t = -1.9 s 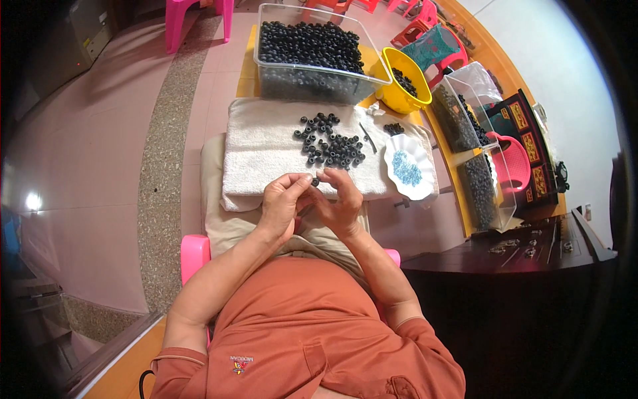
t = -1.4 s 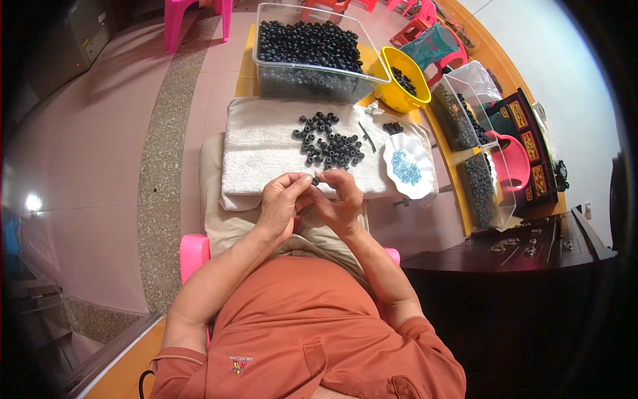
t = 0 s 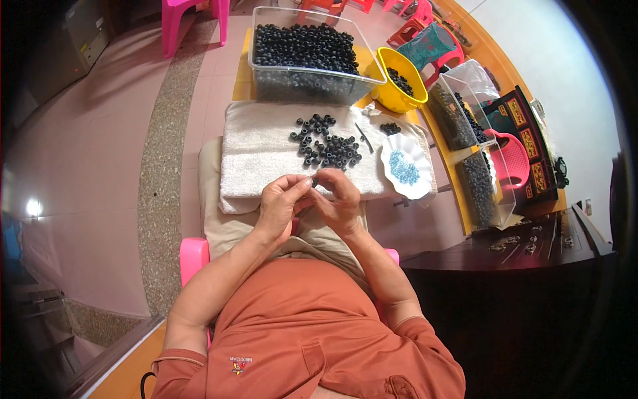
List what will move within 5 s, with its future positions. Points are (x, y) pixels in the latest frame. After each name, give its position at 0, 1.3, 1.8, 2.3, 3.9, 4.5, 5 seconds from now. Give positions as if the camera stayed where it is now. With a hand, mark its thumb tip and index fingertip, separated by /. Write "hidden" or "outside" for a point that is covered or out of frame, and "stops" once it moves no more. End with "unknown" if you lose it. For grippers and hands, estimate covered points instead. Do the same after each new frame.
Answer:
black bead: (313, 183) (311, 185) (311, 184) (330, 171) hidden hidden hidden
right hand: (310, 189)/(319, 172) (310, 192)/(317, 178) (310, 192)/(316, 177) (331, 178)/(334, 170) (429, 80)/(435, 75) (382, 134)/(382, 129) (356, 168)/(354, 161)

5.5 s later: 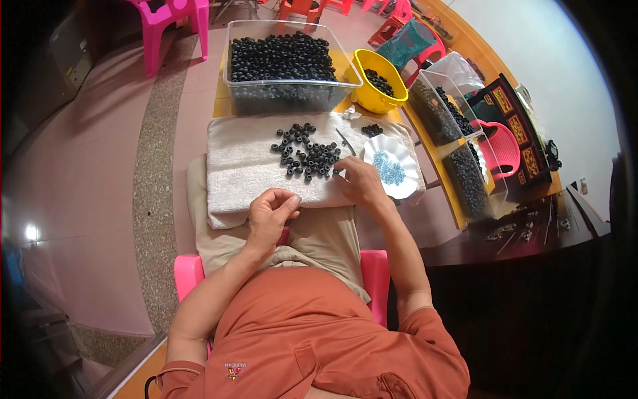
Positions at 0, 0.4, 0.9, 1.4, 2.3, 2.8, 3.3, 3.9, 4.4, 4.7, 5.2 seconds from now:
black bead: (336, 171) (310, 206) (309, 209) (309, 208) (310, 205) (313, 211) stops
left hand: (295, 199)/(295, 196) (303, 204)/(305, 202) (302, 206)/(305, 203) (303, 207)/(304, 203) (300, 205)/(299, 201) (305, 209)/(304, 206) stops
right hand: (338, 180)/(337, 169) (310, 213)/(312, 200) (309, 216)/(308, 202) (312, 214)/(312, 201) (312, 213)/(314, 200) (395, 158)/(393, 153) (394, 157)/(387, 151) (393, 157)/(389, 153) (395, 154)/(393, 150) stops

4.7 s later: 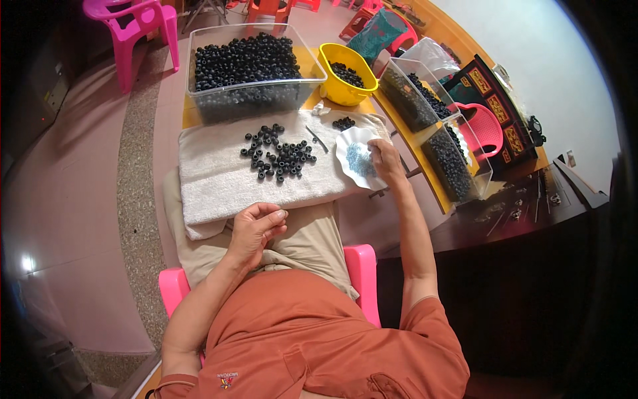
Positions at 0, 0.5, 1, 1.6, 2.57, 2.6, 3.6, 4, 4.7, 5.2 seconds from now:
black bead: (285, 213) (284, 213) (325, 191) (348, 183) hidden hidden hidden (346, 194) (330, 206) (324, 219)
left hand: (280, 213)/(279, 210) (278, 211)/(279, 208) (322, 189)/(323, 188) (347, 181)/(348, 184) (357, 183)/(353, 185) (357, 183)/(353, 185) (349, 188)/(349, 192) (341, 193)/(342, 195) (328, 206)/(328, 203) (323, 218)/(319, 214)
right hand: (375, 148)/(371, 144) (373, 149)/(371, 145) (354, 172)/(350, 165) (351, 184)/(349, 178) (359, 179)/(355, 178) (359, 179)/(355, 178) (362, 179)/(358, 172) (348, 195)/(345, 190) (335, 207)/(332, 204) (329, 222)/(327, 218)

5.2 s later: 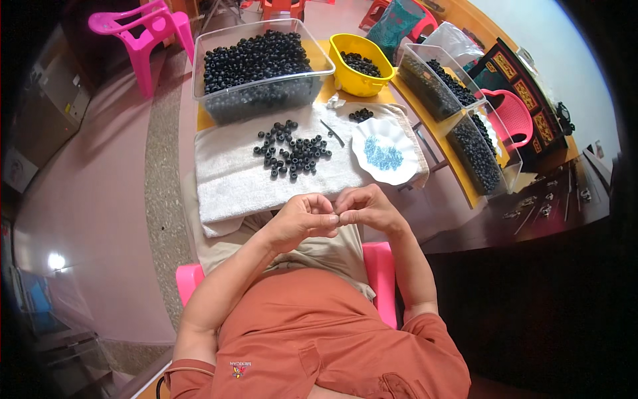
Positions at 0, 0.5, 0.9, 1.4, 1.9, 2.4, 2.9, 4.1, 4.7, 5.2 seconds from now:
black bead: (337, 216) (317, 203) (305, 200) (303, 202) (301, 202) (301, 202) (300, 202) (306, 203) stops
small black insert piece: (313, 171) (313, 171) (313, 171) (311, 171) (310, 174) (310, 174) (309, 184) (307, 200) stops
left hand: (335, 216)/(332, 211) (312, 201)/(309, 199) (301, 201)/(299, 196) stops
right hand: (343, 219)/(341, 215) (323, 213)/(318, 200) (321, 179)/(321, 172) (320, 173)/(316, 169) (324, 178)/(315, 173) (322, 178)/(316, 173) (316, 185)/(313, 181) (314, 199)/(309, 195) (314, 199)/(308, 196) (312, 205)/(308, 203)

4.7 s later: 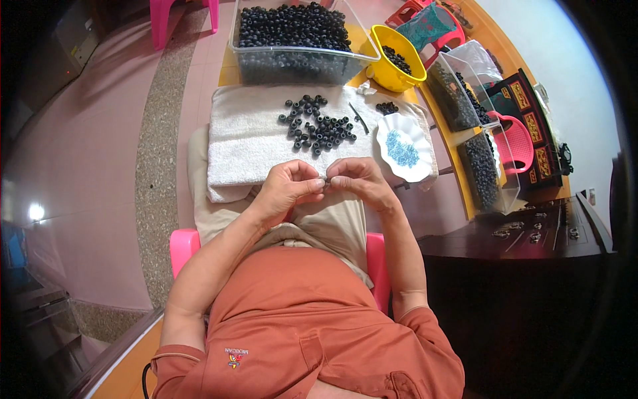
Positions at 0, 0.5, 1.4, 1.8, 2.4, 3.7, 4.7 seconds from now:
black bead: (326, 183) (326, 185) (315, 171) (316, 173) (316, 175) hidden hidden
left hand: (320, 182)/(317, 177) (323, 187)/(320, 182) (311, 172)/(308, 170) (312, 172)/(307, 169) (312, 175)/(307, 171) (311, 170)/(309, 172) (309, 169)/(306, 169)
right hand: (335, 180)/(329, 175) (332, 185)/(328, 183) (318, 182)/(315, 163) (317, 181)/(316, 164) (317, 179)/(318, 160) (411, 93)/(417, 89) (324, 123)/(324, 116)

